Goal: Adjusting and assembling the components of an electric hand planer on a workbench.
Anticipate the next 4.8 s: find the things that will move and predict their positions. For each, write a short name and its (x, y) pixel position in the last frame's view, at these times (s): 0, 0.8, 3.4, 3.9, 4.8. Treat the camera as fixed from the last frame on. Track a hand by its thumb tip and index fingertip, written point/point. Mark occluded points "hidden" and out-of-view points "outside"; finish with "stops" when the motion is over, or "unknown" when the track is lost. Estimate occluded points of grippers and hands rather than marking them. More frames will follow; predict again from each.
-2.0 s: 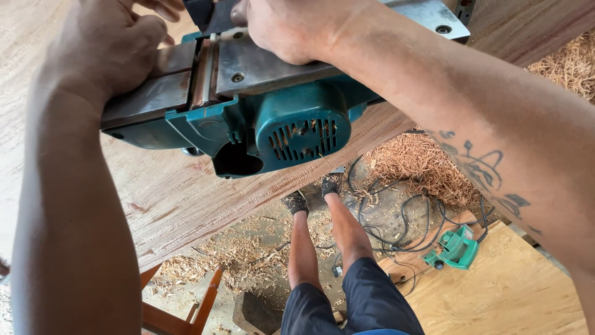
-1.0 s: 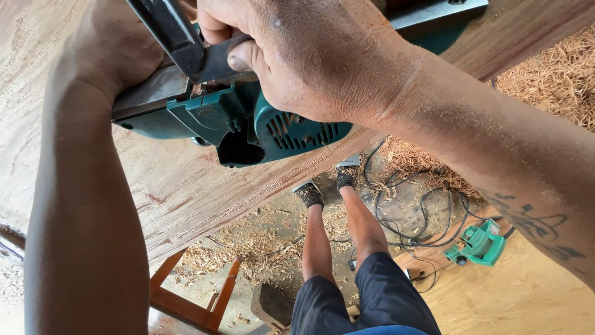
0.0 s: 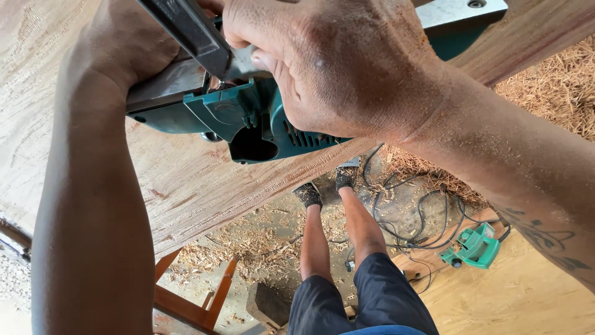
teal electric hand planer with silver sole: (284, 93) (291, 96) (294, 62) (295, 67) (299, 86)
black-handled try square: (244, 63) (248, 54) hidden hidden (269, 44)
left hand: (214, 46)/(215, 13) (188, 33)/(201, 27) (181, 11)/outside (181, 22)/(196, 19) (193, 17)/(200, 27)
right hand: (276, 47)/(265, 53) (273, 52)/(270, 39) unknown

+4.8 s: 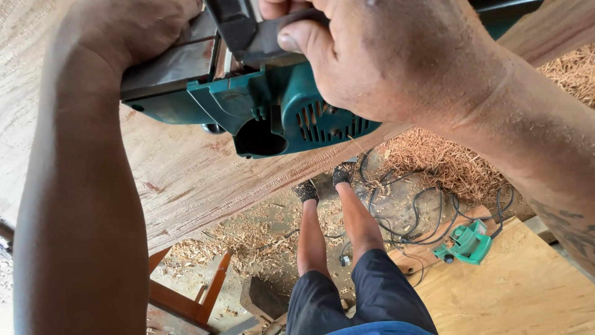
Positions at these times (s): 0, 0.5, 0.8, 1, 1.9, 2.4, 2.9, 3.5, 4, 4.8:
teal electric hand planer with silver sole: (297, 84) (284, 86) (289, 82) (292, 80) (307, 85) (318, 95) (312, 107) (321, 119) (317, 126) (314, 116)
black-handled try square: (270, 39) (242, 37) (246, 32) (251, 33) outside outside stops
silver L-shaped socket wrench: hidden hidden hidden hidden outside outside (264, 53) (251, 57) (252, 63) (250, 57)
left hand: (190, 7)/(196, 18) (159, 8)/(165, 18) unknown
right hand: (296, 36)/(298, 28) (267, 30)/(260, 18) (282, 27)/(269, 13) (280, 28)/(279, 17) outside outside (288, 14)/(275, 15) (254, 30)/(254, 38) (264, 38)/(256, 45) (247, 38)/(248, 32)

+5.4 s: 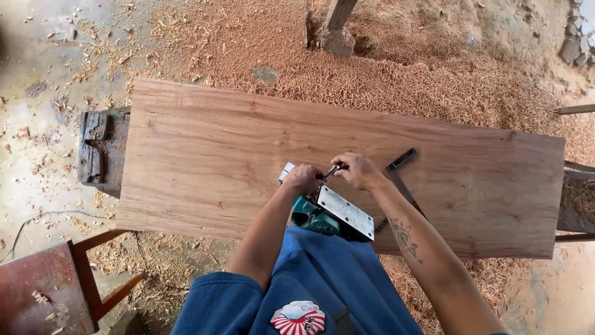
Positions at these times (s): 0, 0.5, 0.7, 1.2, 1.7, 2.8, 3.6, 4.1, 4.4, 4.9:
silver L-shaped socket wrench: (330, 172) (329, 175) (332, 173) (331, 175) (330, 172) (322, 177) (317, 194) (324, 210) (328, 219) (309, 199)
left hand: (324, 185)/(325, 178) (326, 189)/(325, 177) (325, 189)/(326, 179) (326, 190)/(325, 180) (322, 187)/(325, 184) (291, 221)/(314, 182) (291, 218)/(312, 180) (292, 220)/(312, 179) (294, 220)/(309, 177) (309, 208)/(306, 201)
right hand: (334, 174)/(332, 163) (331, 170)/(336, 155) (340, 176)/(334, 157) (338, 175)/(341, 163) (335, 170)/(334, 161) (327, 165)/(325, 162) (315, 198)/(311, 194) (313, 196)/(309, 195) (311, 197)/(313, 195) (308, 187)/(316, 194)

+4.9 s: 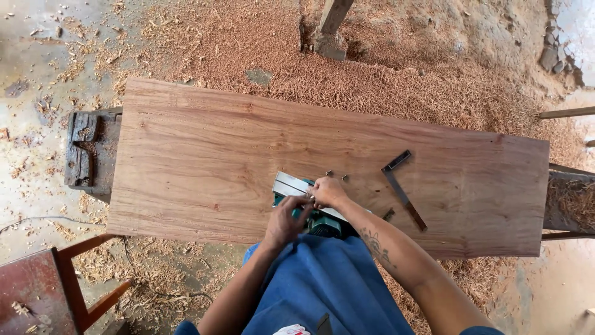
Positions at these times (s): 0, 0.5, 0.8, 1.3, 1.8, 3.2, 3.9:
teal electric hand planer with silver sole: (321, 213) (320, 214) (316, 212) (321, 209) (326, 209) (327, 209) (332, 208)
silver L-shaped socket wrench: (310, 199) (302, 177) (306, 175) (321, 176) (320, 187) hidden hidden
left hand: (311, 207)/(308, 201) (299, 171)/(288, 162) (312, 172)/(300, 158) (327, 180)/(317, 171) (308, 220)/(316, 179) (294, 218)/(310, 177) (296, 219)/(312, 177)
right hand: (306, 187)/(314, 194) (310, 186)/(314, 191) (312, 189)/(315, 191) (324, 178)/(321, 161) (323, 190)/(318, 182) (321, 199)/(311, 193) (313, 193)/(319, 191)

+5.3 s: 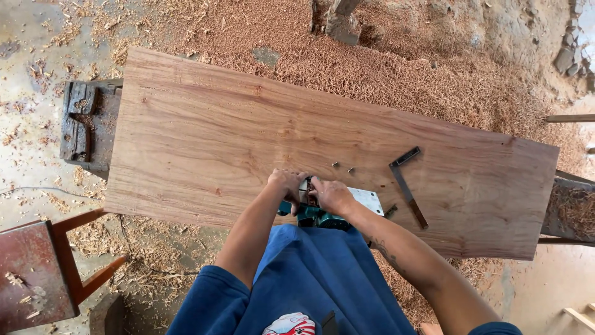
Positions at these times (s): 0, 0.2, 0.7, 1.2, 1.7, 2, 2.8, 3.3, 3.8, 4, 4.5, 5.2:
silver L-shaped socket wrench: hidden hidden (325, 174) (318, 168) hidden hidden hidden hidden (310, 190) (311, 191) (313, 189) (318, 177)
right hand: (310, 193)/(315, 184) (306, 191)/(316, 186) (314, 186)/(312, 182) (317, 185)/(307, 186) (313, 192)/(313, 188) (310, 191)/(314, 183) (312, 196)/(312, 190) (308, 198)/(310, 192) (307, 196)/(315, 187) (305, 195)/(317, 186) (312, 192)/(313, 186) (317, 179)/(315, 175)

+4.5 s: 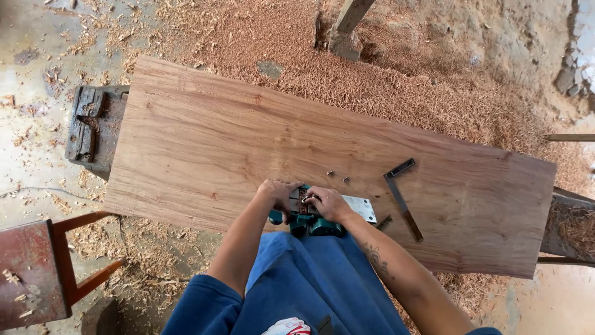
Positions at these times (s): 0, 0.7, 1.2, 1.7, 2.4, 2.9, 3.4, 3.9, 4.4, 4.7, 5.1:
silver L-shaped socket wrench: (308, 198) (314, 187) (312, 192) hidden hidden hidden hidden (310, 208) (308, 210) (327, 203) (353, 194)
left hand: (283, 223)/(302, 181) (293, 224)/(301, 183) (292, 226)/(301, 184) (291, 226)/(301, 184) (287, 225)/(299, 187) (286, 224)/(298, 186) (286, 225)/(301, 185) (285, 225)/(300, 187) (283, 224)/(299, 187) (282, 226)/(300, 187) (296, 222)/(298, 186)
right hand: (306, 201)/(308, 195) (313, 188)/(310, 185) (308, 193)/(310, 190) (311, 198)/(308, 196) (311, 210)/(302, 206) (306, 209)/(312, 206) (312, 210)/(304, 205) (309, 211)/(308, 205) (305, 210)/(311, 208) (302, 212)/(311, 211) (348, 196)/(355, 199)

